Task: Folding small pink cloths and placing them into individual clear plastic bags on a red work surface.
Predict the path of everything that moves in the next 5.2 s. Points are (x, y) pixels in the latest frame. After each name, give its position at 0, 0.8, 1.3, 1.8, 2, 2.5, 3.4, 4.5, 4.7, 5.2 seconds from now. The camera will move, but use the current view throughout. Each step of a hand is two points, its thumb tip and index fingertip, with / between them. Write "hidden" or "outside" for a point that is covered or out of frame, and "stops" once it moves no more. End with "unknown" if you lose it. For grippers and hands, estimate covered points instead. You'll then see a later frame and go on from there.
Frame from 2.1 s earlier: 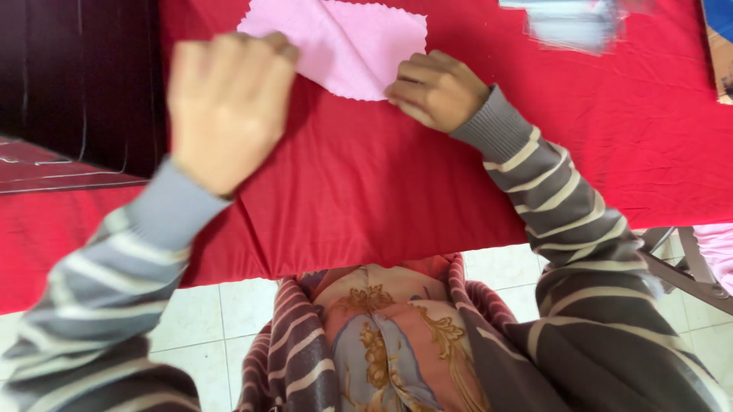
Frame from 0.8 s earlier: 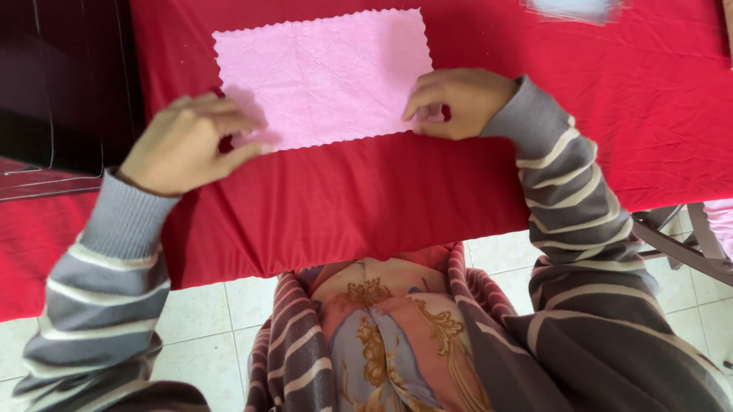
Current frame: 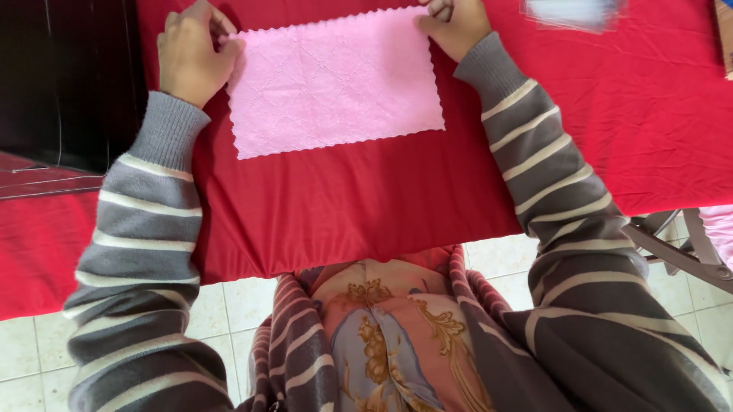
left hand: (229, 41)/(229, 36) (341, 75)/(321, 24) (335, 74)/(317, 23) (358, 63)/(329, 15) (425, 55)/(409, 8) (422, 60)/(406, 16) (283, 45)/(240, 5) (362, 79)/(332, 31) (326, 78)/(291, 31) (302, 76)/(246, 34)
right hand: (420, 18)/(427, 14) (343, 76)/(339, 28) (351, 70)/(345, 24) (422, 23)/outside (415, 36)/outside (418, 42)/(420, 5) (419, 39)/outside (405, 77)/(405, 33) (405, 77)/(406, 33) (416, 61)/(419, 14)

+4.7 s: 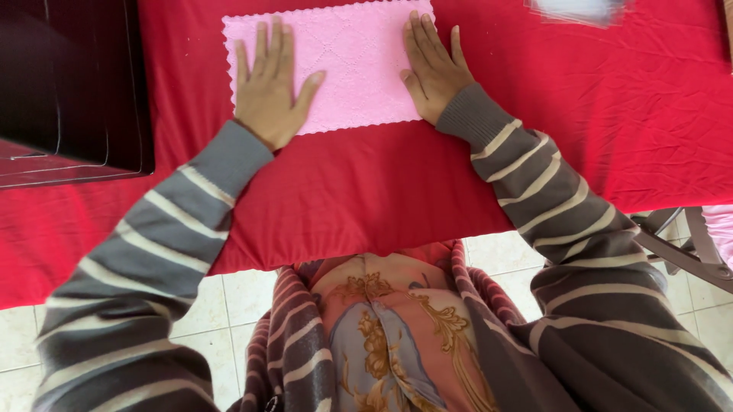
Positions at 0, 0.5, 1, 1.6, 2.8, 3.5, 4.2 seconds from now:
left hand: (323, 70)/(288, 21) (299, 67)/(242, 24) (453, 80)/(432, 27) (393, 60)/(396, 21) (382, 49)/(360, 3) (358, 65)/(336, 22) (288, 78)/(255, 32)
right hand: (404, 70)/(405, 24) (416, 53)/(419, 4) (424, 41)/(425, 5) (433, 41)/(431, 6) (409, 29)/outside (365, 88)/(365, 36) (369, 90)/(371, 39)

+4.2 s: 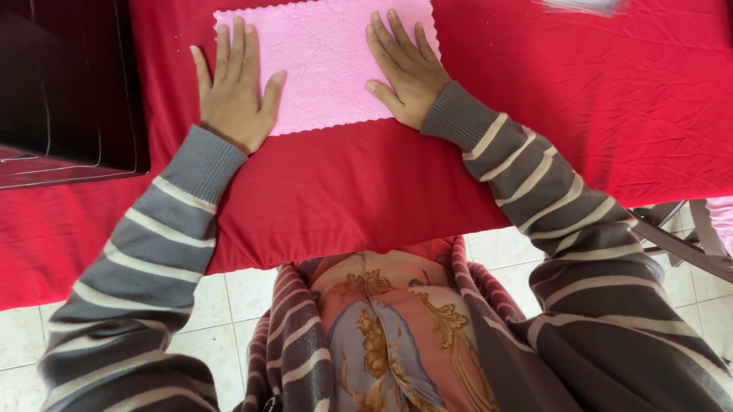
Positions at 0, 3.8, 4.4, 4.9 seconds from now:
pink scallop-edged cloth: (329, 65) (367, 61) stops
left hand: (283, 71)/(249, 23) (321, 4)/(296, 7) (332, 12)/outside (346, 22)/outside
right hand: (367, 83)/(368, 29) (346, 132)/(343, 133) (300, 150)/(285, 86) (310, 196)/(288, 132)

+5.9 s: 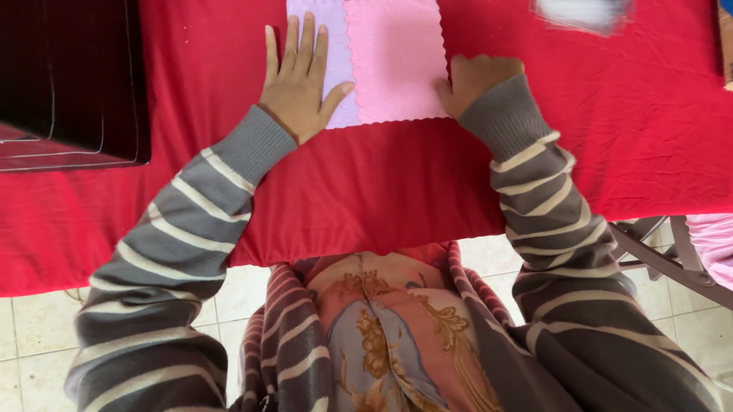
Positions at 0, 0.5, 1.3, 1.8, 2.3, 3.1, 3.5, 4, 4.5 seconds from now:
pink scallop-edged cloth: (370, 59) (370, 59) (371, 64) (366, 64) (341, 65) (340, 64) (338, 64) stops
left hand: (351, 85)/(323, 28) (326, 44)/(319, 20) (345, 69)/(317, 8) (352, 83)/(322, 21) (287, 1)/(319, 26) (319, 13)/(315, 19) (311, 22)/(306, 17) (314, 28)/(313, 41) (301, 28)/(297, 37)
right hand: (437, 77)/(466, 92) (435, 98)/(464, 109) (441, 97)/(443, 91) (415, 80)/(411, 79) (361, 98)/(346, 97) (346, 100)/(332, 101) (335, 98)/(339, 114) (340, 99)/(332, 108) (328, 109)/(316, 108)

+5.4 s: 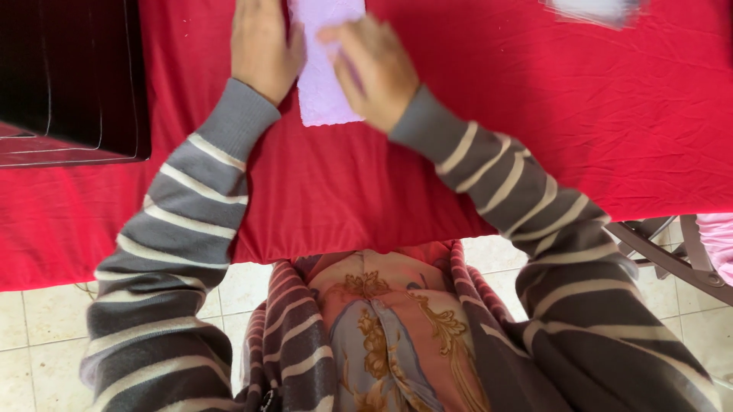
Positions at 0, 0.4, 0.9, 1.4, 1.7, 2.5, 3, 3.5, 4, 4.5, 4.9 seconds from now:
left hand: (289, 20)/(284, 5) (319, 37)/outside (322, 40)/outside (329, 44)/outside (327, 42)/outside (326, 40)/outside (391, 124)/(381, 61) (395, 152)/(382, 84) (336, 65)/(338, 52) (336, 89)/(320, 13) (313, 121)/(295, 105)
right hand: (339, 53)/(323, 44) (317, 24)/outside (320, 31)/outside (296, 60)/(317, 3) (304, 69)/(325, 12) (335, 165)/(353, 86) (363, 98)/(351, 49) (339, 42)/(329, 2) (351, 15)/outside (367, 84)/(352, 36) (365, 121)/(368, 100)

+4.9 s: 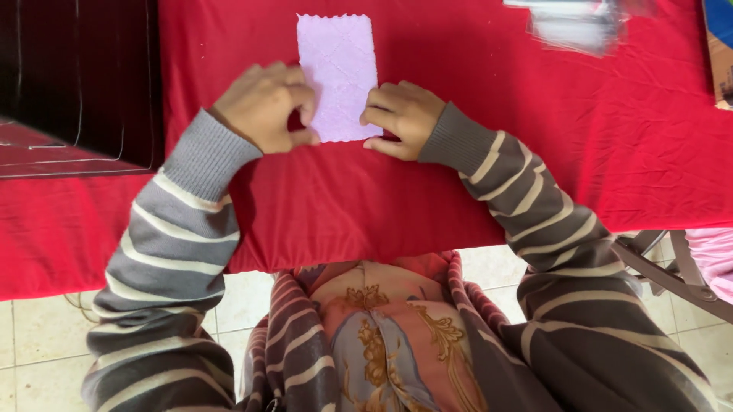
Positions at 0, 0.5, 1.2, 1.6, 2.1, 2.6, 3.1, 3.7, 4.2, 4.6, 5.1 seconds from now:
pink scallop-edged cloth: (340, 78) (337, 81) (336, 80) (342, 105) (342, 99) (339, 100) (339, 98) (339, 100) stops
left hand: (316, 142)/(299, 127) (312, 146)/(309, 131) (327, 113)/(326, 106) (332, 138)/(327, 113) (321, 91)/(318, 95) (309, 76)/(302, 86) (306, 72)/(300, 76) (309, 74)/(301, 75) (312, 79)/(302, 79) (315, 88)/(300, 72) (372, 119)/(365, 69)
right hand: (365, 142)/(368, 123) (360, 125)/(371, 129) (366, 128)/(353, 88) (363, 122)/(357, 117) (367, 78)/(362, 88) (363, 73)/(371, 84) (366, 69)/(377, 83) (371, 77)/(374, 75) (322, 134)/(323, 75) (323, 138)/(324, 79) (333, 133)/(329, 82)

